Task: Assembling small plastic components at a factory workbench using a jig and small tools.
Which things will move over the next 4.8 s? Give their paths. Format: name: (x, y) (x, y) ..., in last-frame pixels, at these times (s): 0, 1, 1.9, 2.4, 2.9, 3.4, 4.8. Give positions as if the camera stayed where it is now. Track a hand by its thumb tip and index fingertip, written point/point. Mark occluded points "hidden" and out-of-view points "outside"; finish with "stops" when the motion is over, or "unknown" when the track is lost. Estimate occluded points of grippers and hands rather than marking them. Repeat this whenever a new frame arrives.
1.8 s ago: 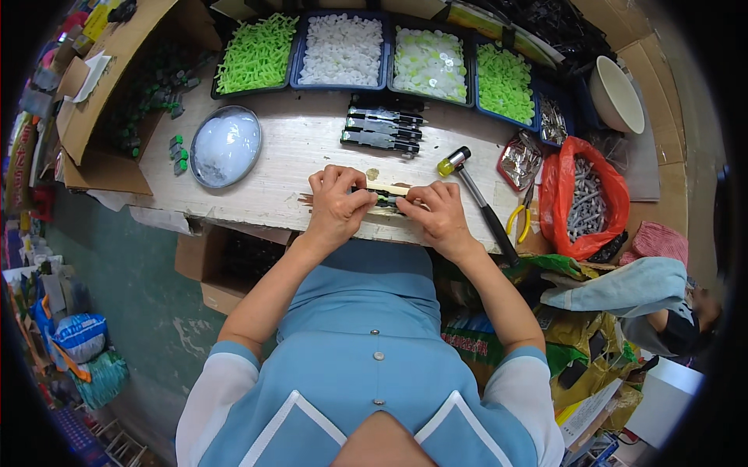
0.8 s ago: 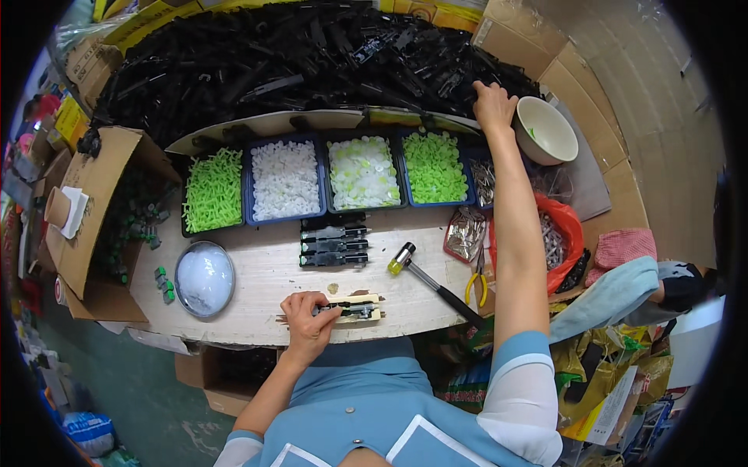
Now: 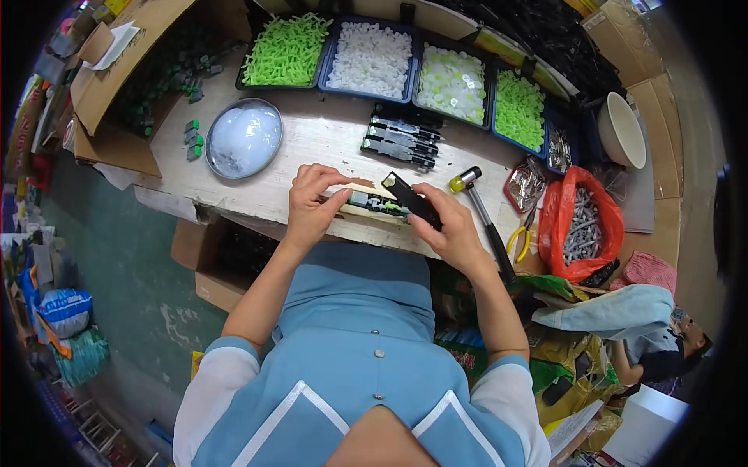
small mallet with yellow head and black handle: (485, 217) (480, 203) (453, 235) (457, 232) (448, 215) (422, 205) (490, 228)
black plastic housing with green-tipped mechanism: (376, 204) (391, 211) (398, 212) (395, 210) (390, 209) (380, 202) (403, 172)
black plastic cover: (411, 200) (393, 206) (398, 207) (395, 205) (390, 205) (379, 198) (403, 169)
left hand: (350, 194)/(349, 184) (360, 209)/(383, 199) (361, 213)/(394, 206) (361, 197)/(389, 179) (358, 205)/(376, 183) (390, 245)/(401, 228) (195, 158)/(189, 149)
right hand: (411, 221)/(416, 190) (468, 198)/(477, 183) (438, 226)/(442, 212) (436, 218)/(440, 203) (411, 188)/(419, 189) (388, 189)/(394, 187) outside

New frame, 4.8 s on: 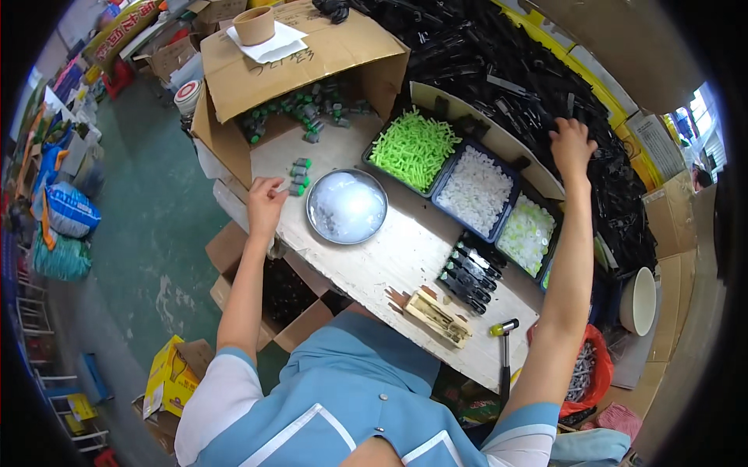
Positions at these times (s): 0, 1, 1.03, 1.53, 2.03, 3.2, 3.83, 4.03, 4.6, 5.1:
open black plastic housing half: hidden (434, 314) (431, 310) (442, 323) (449, 328) (444, 323) (454, 329) stops
gray plastic block with green cap: (296, 190) (288, 194) (286, 195) (287, 198) hidden (422, 308) stops
small white plastic gear: hidden hidden hidden hidden hidden hidden hidden hidden (472, 187) (447, 283)
left hand: (287, 192)/(285, 181) (285, 192)/(281, 191) (283, 193)/(280, 192) (281, 195)/(277, 191) (432, 302)/(433, 297) (412, 313)/(424, 307) (430, 281)/(430, 272) (464, 204)/(460, 192) (472, 195)/(477, 187) (444, 284)/(451, 278)
right hand: (556, 136)/(560, 125) (426, 317)/(431, 297) (420, 316)/(426, 296) (405, 321)/(423, 296) (446, 312)/(443, 306) (436, 313)/(436, 310) (527, 321)/(531, 314) (547, 334)/(551, 329) (549, 328)/(550, 324) (553, 329)/(554, 327)

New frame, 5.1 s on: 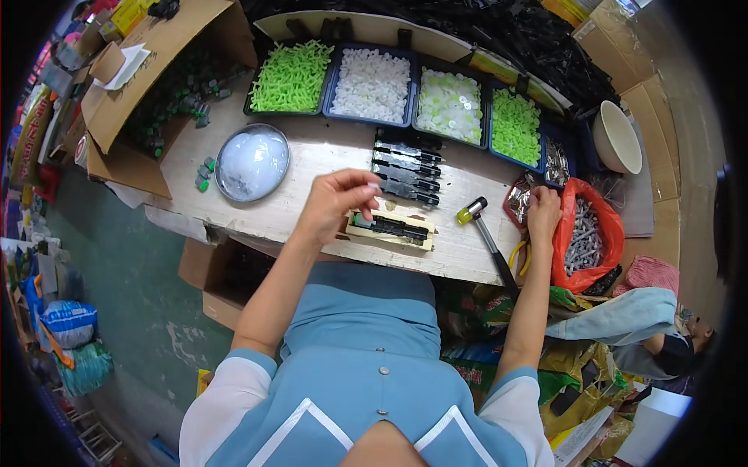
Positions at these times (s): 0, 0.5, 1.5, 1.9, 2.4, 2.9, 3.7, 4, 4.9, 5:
small white plastic gear: (375, 187) (390, 230) (388, 232) (391, 232) (384, 224) (384, 221) (378, 221) hidden hidden hidden
flat white plastic gear: hidden hidden hidden hidden hidden hidden hidden hidden (415, 193) (403, 219)
thin metal axle pin: hidden hidden hidden hidden hidden hidden hidden (465, 209) (440, 205) (421, 211)
left hand: (371, 189)/(377, 180) (389, 235)/(394, 214) (387, 237)/(390, 212) (390, 237)/(393, 214) (383, 228)/(390, 212) (382, 224)/(389, 212) (375, 223)/(374, 214) (433, 135)/(432, 129) (411, 188)/(411, 180) (398, 215)/(399, 210)
right hand: (534, 196)/(535, 193) (408, 221)/(407, 213) (398, 227)/(397, 221) (398, 230)/(397, 224) (412, 219)/(413, 214) (390, 222)/(392, 217) (403, 216)/(404, 211) (470, 210)/(467, 206) (450, 210)/(448, 205) (432, 213)/(429, 207)

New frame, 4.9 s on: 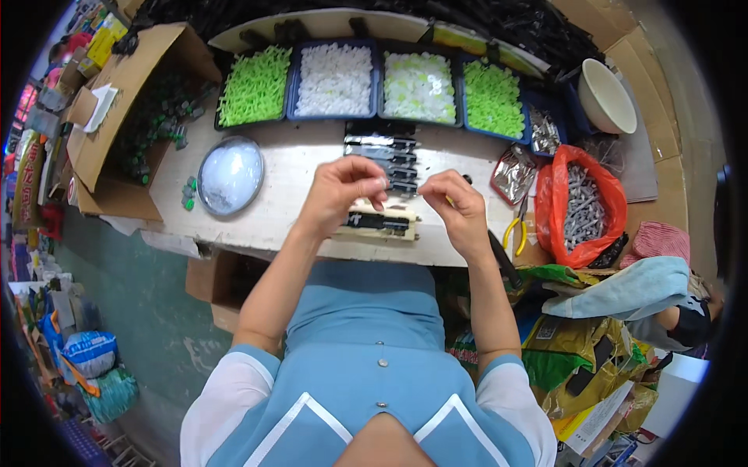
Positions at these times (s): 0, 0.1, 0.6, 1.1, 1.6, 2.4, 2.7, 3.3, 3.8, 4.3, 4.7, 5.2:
flat white plastic gear: (387, 184) (376, 213) (364, 232) (364, 220) hidden hidden hidden hidden hidden hidden hidden hidden
thin metal axle pin: (416, 193) (395, 202) (364, 225) hidden hidden hidden hidden hidden hidden hidden hidden hidden
small green plastic gear: hidden hidden hidden hidden hidden hidden hidden (458, 120) (373, 206) (357, 217) (358, 226) (363, 228)
left hand: (381, 179)/(382, 171) (371, 209)/(371, 204) (357, 233)/(358, 227) (359, 219)/(362, 214) (361, 233)/(362, 213) (473, 118)/(472, 113) (473, 114)/(475, 113) (463, 107)/(467, 109) (371, 189)/(379, 190) (351, 212)/(360, 203) (355, 230)/(364, 218) (364, 232)/(370, 217)
right hand: (427, 197)/(424, 192) (408, 202)/(403, 196) (372, 221)/(365, 217) (374, 220)/(371, 213) (374, 226)/(371, 221) (515, 180)/(518, 177) (515, 178)/(514, 177) (518, 176)/(516, 173) (418, 209)/(408, 204) (381, 219)/(368, 213) (379, 223)/(368, 218) (383, 229)/(367, 220)

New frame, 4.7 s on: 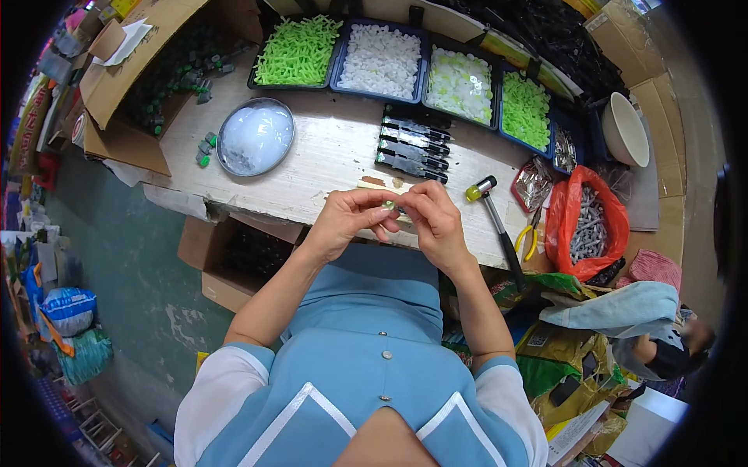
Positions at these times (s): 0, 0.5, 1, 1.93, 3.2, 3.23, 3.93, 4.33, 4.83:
left hand: (386, 209)/(396, 199) (394, 213)/(401, 199) (392, 216)/(397, 199) (390, 210)/(395, 205) (391, 210)/(391, 203) (392, 210)/(393, 202) (396, 213)/(400, 203) (294, 61)/(291, 54) (280, 32)/(277, 30)
right hand: (410, 206)/(402, 199) (413, 213)/(401, 200) (408, 212)/(398, 200) (412, 213)/(412, 204) (433, 202)/(431, 199) (447, 199)/(445, 195) (571, 240)/(577, 226) (573, 239)/(576, 232) (571, 242)/(574, 236)

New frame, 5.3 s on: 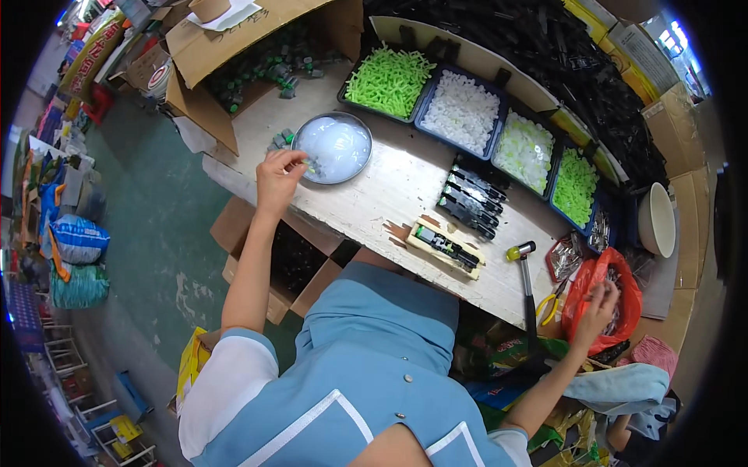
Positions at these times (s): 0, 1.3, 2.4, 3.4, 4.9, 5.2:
green plastic lever: (311, 166) (427, 225) (450, 243) (448, 247) (454, 246) (448, 249)
gray plastic rod: (605, 286) (453, 242) (468, 259) (462, 258) (463, 257) (456, 258)
left hand: (306, 165)/(306, 156) (421, 219)/(428, 214) (437, 233)/(441, 225) (440, 253)/(447, 239) (440, 252)/(443, 250) (435, 253)/(436, 251)
right hand: (601, 288)/(603, 281) (456, 253)/(459, 239) (471, 267)/(475, 259) (467, 264)/(473, 263) (467, 257)/(481, 260) (463, 258)/(472, 263)

